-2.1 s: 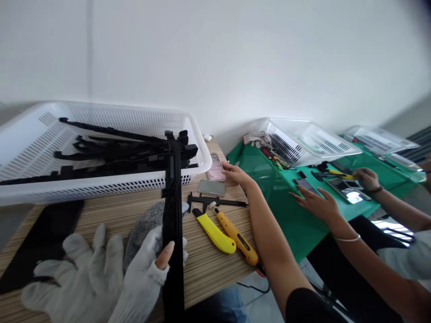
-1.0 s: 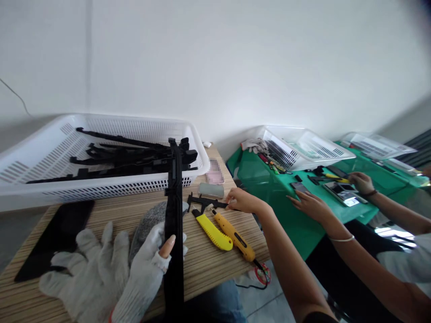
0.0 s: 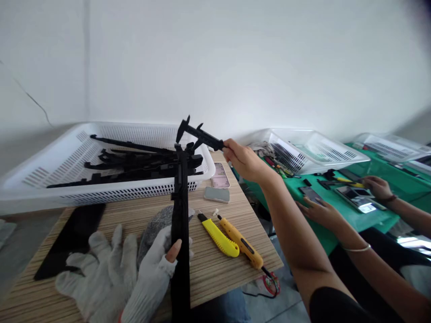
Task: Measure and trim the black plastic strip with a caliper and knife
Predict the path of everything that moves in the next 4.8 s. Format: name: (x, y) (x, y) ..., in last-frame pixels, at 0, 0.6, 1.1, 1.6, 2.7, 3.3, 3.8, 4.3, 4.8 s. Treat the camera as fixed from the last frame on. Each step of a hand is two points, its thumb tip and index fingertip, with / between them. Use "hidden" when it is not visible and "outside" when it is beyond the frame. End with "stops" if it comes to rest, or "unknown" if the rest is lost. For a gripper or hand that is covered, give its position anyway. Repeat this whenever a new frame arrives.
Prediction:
black caliper: (208, 139) (198, 149) (201, 151) (211, 149) (204, 175) (205, 176) (208, 182) stops
right hand: (221, 148)/(220, 158) (208, 140)/(209, 153) (204, 143)/(211, 142) (220, 143)/(223, 159) (219, 168)/(214, 176) (213, 172)/(221, 189) (218, 174)/(223, 192) (218, 173)/(218, 183) (217, 173)/(218, 168)

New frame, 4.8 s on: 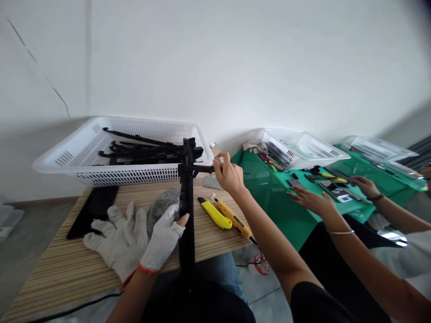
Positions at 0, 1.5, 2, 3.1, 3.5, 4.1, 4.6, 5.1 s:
long black plastic strip: (187, 206) (189, 205) (189, 197) (183, 198) (183, 198) (189, 187) (184, 180) (186, 180)
black caliper: (205, 169) (201, 192) (193, 175) (202, 193) (185, 197) (208, 176) (205, 196) (207, 196)
left hand: (187, 213)/(186, 208) (189, 215)/(188, 210) (194, 222)/(190, 220) (195, 216)/(186, 214) (194, 217)/(187, 215) (197, 226)/(188, 205) (197, 223)/(190, 207) (198, 225)/(192, 209)
right hand: (215, 161)/(216, 158) (206, 187)/(208, 185) (191, 179)/(199, 189) (213, 186)/(214, 176) (178, 202)/(194, 204) (203, 182)/(210, 180) (211, 198)/(209, 191) (214, 196)/(217, 198)

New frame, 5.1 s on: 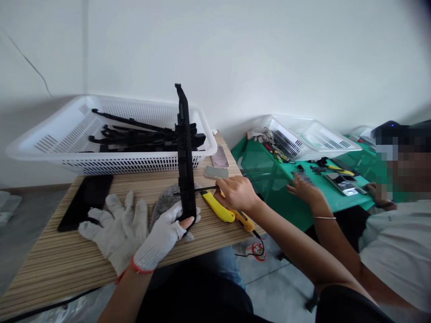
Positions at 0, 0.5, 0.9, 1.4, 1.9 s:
black caliper: (209, 188) (211, 197) (208, 200) stops
left hand: (200, 220)/(192, 202) (197, 214)/(191, 196) (195, 214)/(183, 186) stops
right hand: (216, 188)/(219, 191) (219, 196)/(217, 184) (216, 200)/(212, 190) (217, 199)/(208, 185) (220, 196)/(214, 191)

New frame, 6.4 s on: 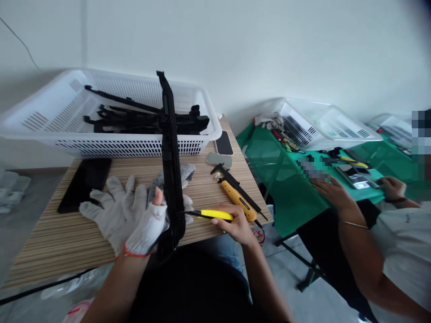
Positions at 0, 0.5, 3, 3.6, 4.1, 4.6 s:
long black plastic strip: (172, 166) (175, 164) (177, 178) (172, 178) stops
yellow utility knife: (212, 214) (209, 212) (203, 196) (203, 213) (207, 207) (204, 211)
left hand: (163, 182)/(173, 178) (170, 183)/(181, 183) (188, 196)/(178, 180) (167, 182)/(173, 184) (175, 182)/(176, 184) (177, 183)/(177, 182)
right hand: (207, 220)/(205, 216) (206, 212)/(204, 211) (204, 204)/(204, 189) (206, 209)/(203, 216) (205, 208)/(205, 217) (206, 205)/(205, 212)

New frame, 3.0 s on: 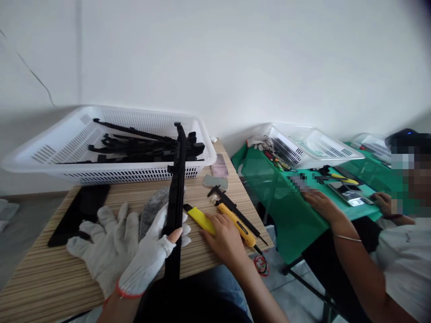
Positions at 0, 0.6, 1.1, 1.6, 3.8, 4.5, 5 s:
long black plastic strip: (176, 205) (171, 204) (173, 204) (172, 204) (164, 211) (171, 214) (170, 214)
yellow utility knife: (201, 221) (202, 240) (206, 233) (203, 238) (209, 233) (203, 236) (206, 232)
left hand: (186, 224)/(176, 206) (165, 210)/(171, 210) (174, 209)/(175, 210) (176, 209)/(176, 208) (159, 225)/(160, 214) (163, 224)/(155, 205) (162, 225)/(159, 207)
right hand: (203, 230)/(202, 213) (204, 237)/(201, 244) (203, 235)/(204, 245) (204, 232)/(204, 240) (213, 231)/(211, 245) (204, 233)/(205, 242) (205, 232)/(206, 243)

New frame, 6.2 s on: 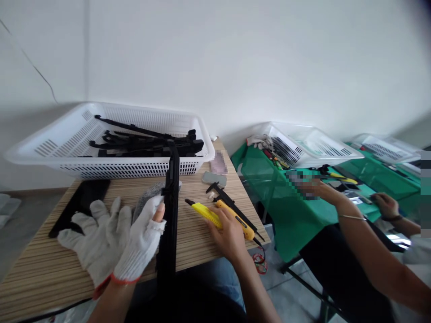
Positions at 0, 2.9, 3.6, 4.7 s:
long black plastic strip: (170, 217) (173, 215) (173, 215) (161, 206)
left hand: (162, 210)/(163, 202) (170, 220)/(169, 200) (171, 221)/(171, 201) (162, 192)/(160, 190)

